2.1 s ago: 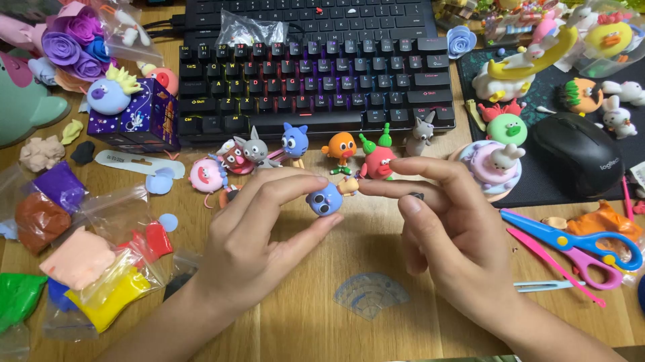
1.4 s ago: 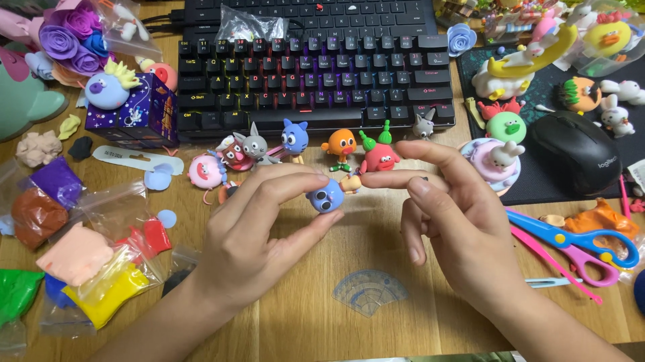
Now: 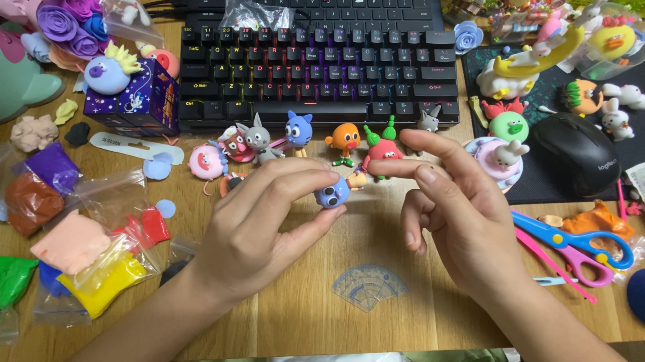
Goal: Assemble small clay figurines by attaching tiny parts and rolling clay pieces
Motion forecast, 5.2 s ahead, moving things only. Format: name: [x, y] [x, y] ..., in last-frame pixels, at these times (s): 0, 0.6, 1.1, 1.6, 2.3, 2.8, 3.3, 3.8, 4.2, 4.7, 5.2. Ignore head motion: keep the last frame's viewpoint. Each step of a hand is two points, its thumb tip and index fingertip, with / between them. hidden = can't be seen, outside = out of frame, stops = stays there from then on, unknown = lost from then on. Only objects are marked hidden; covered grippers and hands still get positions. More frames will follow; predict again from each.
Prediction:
small blue-headed clay figurine with tan body: [336, 191] [333, 187] [324, 205] [315, 207] [310, 204] [332, 215] stops
left hand: [339, 203]/[330, 175] [336, 196]/[328, 171] [320, 218]/[332, 199] [305, 217]/[325, 198] [305, 217]/[320, 197] [333, 236]/[349, 206] [322, 226]/[342, 204] [311, 227]/[336, 197] [316, 222]/[324, 189] [311, 204]/[317, 183] [207, 174]/[227, 181]
right hand: [426, 171]/[404, 140] [419, 177]/[403, 148] [471, 159]/[462, 119] [464, 163]/[448, 124] [458, 161]/[443, 124] [452, 163]/[440, 131] [428, 163]/[419, 159] [427, 164]/[429, 178] [409, 171]/[383, 207] [370, 190]/[322, 178] [495, 143]/[430, 161]

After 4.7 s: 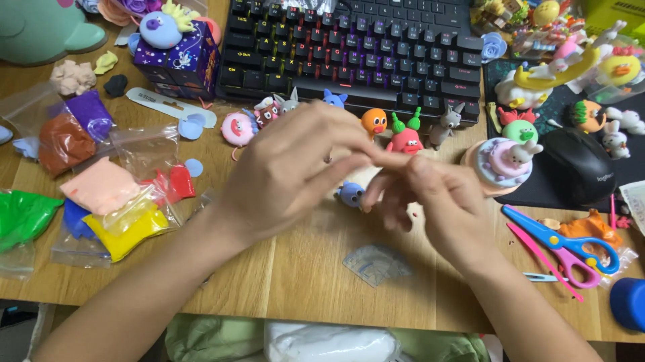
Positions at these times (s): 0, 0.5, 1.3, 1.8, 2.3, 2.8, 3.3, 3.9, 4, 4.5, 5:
small piece of black clay: hidden hidden [367, 164] [423, 175] hidden hidden hidden [392, 188] [397, 181] [400, 171] [403, 180]
left hand: [370, 165]/[376, 148] [292, 121]/[291, 139] [361, 172]/[374, 120] [415, 193]/[426, 128] [466, 177]/[494, 133] [435, 160]/[459, 154] [397, 163]/[409, 152] [394, 178]/[388, 186] [387, 164]/[383, 192] [397, 170]/[396, 181] [393, 166]/[393, 200]
right hand: [416, 163]/[366, 152] [532, 134]/[467, 148] [408, 182]/[403, 149] [413, 198]/[425, 182] [480, 159]/[459, 147] [434, 160]/[415, 155] [431, 173]/[400, 160] [383, 195]/[394, 166] [393, 183]/[396, 165] [398, 189]/[406, 159] [405, 192]/[406, 172]

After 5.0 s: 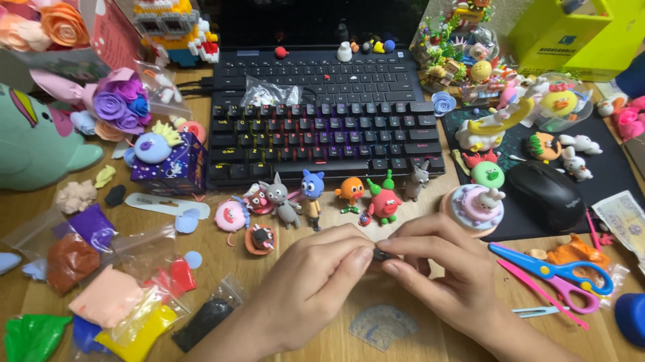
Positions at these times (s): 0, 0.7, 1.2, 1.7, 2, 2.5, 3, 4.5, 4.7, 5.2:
small piece of black clay: [381, 254] [375, 244] [374, 244] [372, 243] [363, 241] [380, 249] [375, 243] [380, 232] [369, 210] [359, 207]
left hand: [367, 250]/[376, 274] [371, 253]/[375, 234] [372, 261]/[396, 208] [369, 252]/[381, 228] [366, 250]/[367, 233] [372, 248]/[362, 254] [356, 254]/[370, 258] [369, 230]/[369, 222] [360, 207]/[366, 200] [355, 212]/[365, 198]
right hand: [387, 262]/[383, 244] [394, 240]/[389, 250] [391, 231]/[375, 233] [387, 239]/[365, 250] [391, 240]/[358, 224] [378, 256]/[381, 237] [372, 258]/[378, 224] [389, 222]/[360, 241] [377, 213]/[351, 202] [370, 207]/[358, 214]

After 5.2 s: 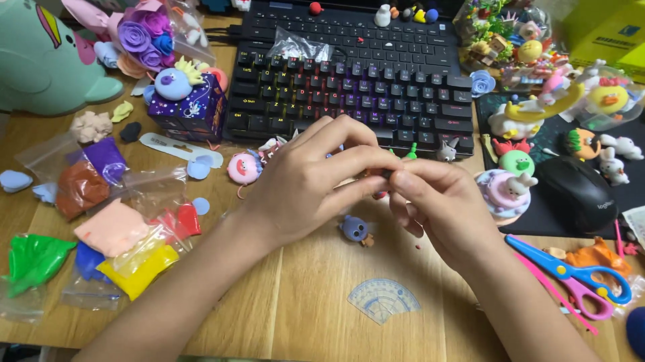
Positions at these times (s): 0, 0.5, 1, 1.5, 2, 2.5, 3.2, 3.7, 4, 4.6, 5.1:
small piece of black clay: [387, 174] [351, 140] [375, 168] [395, 190] [387, 189] hidden hidden [403, 188] [410, 188] [424, 189] [437, 190]
left hand: [384, 177]/[398, 162] [342, 145]/[350, 138] [375, 182]/[404, 147] [372, 190]/[396, 135] [386, 192]/[399, 176] [343, 131]/[357, 142] [371, 169]/[368, 162] [382, 185]/[410, 185] [374, 199]/[409, 172] [337, 128]/[370, 115] [357, 161]/[371, 151]
right hand: [398, 177]/[383, 185] [427, 175]/[401, 167] [398, 193]/[399, 177] [390, 191]/[391, 178] [404, 194]/[378, 207] [423, 178]/[386, 171] [400, 193]/[396, 168] [402, 188]/[413, 172] [416, 179]/[408, 151] [418, 172]/[428, 167] [445, 156]/[433, 206]

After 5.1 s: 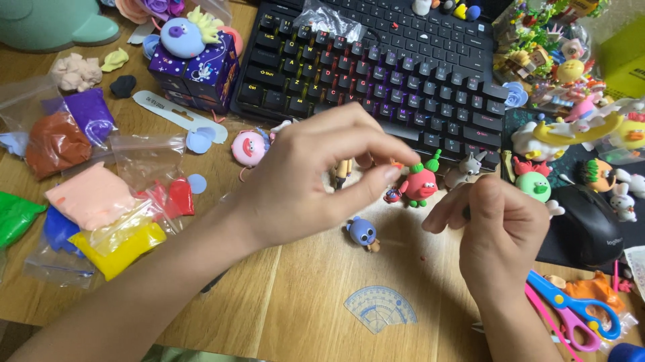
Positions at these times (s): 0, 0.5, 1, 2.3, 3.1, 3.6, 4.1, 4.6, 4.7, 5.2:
small piece of black clay: [467, 213] [432, 181] hidden [443, 195] [420, 194] [406, 193] [507, 161] [500, 165] [477, 175] [418, 196]
left hand: [393, 171]/[412, 163] [410, 195]/[429, 178] [411, 195]/[434, 181] [415, 210]/[420, 206] [416, 207]/[415, 188] [393, 190]/[389, 179] [464, 212]/[504, 167] [466, 202]/[504, 166] [452, 188]/[483, 161] [416, 202]/[430, 169]
right hand: [489, 180]/[455, 228] [430, 187]/[433, 187] [424, 195]/[395, 186] [446, 197]/[428, 198] [418, 203]/[381, 203] [437, 203]/[412, 184] [525, 173]/[485, 139] [516, 171]/[473, 155] [483, 183]/[457, 200] [442, 202]/[407, 198]

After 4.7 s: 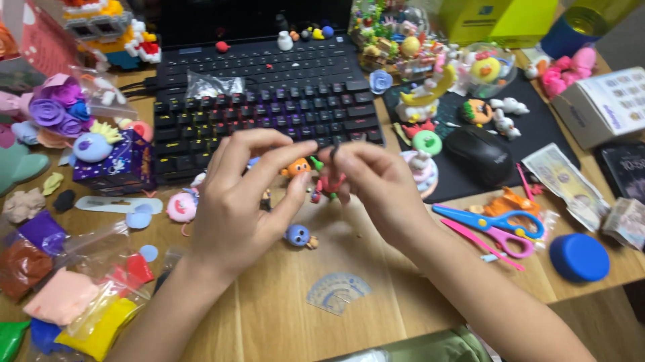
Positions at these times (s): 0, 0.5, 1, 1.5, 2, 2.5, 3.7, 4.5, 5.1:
small piece of black clay: [334, 153] [304, 185] [306, 186] [323, 180] [341, 174] hidden [245, 157] [295, 174] hidden
left hand: [302, 170]/[310, 144] [296, 190]/[294, 163] [297, 186]/[304, 178] [299, 187]/[328, 177] [283, 171]/[302, 170] [302, 191]/[303, 170] [233, 148]/[249, 176] [287, 175]/[301, 162] [283, 181]/[290, 129]
right hand: [338, 157]/[333, 176] [326, 182]/[308, 190] [315, 192]/[326, 189] [324, 180]/[319, 166] [332, 183]/[341, 174] [330, 163]/[330, 182] [381, 133]/[353, 138] [314, 186]/[308, 165] [319, 167]/[311, 159]

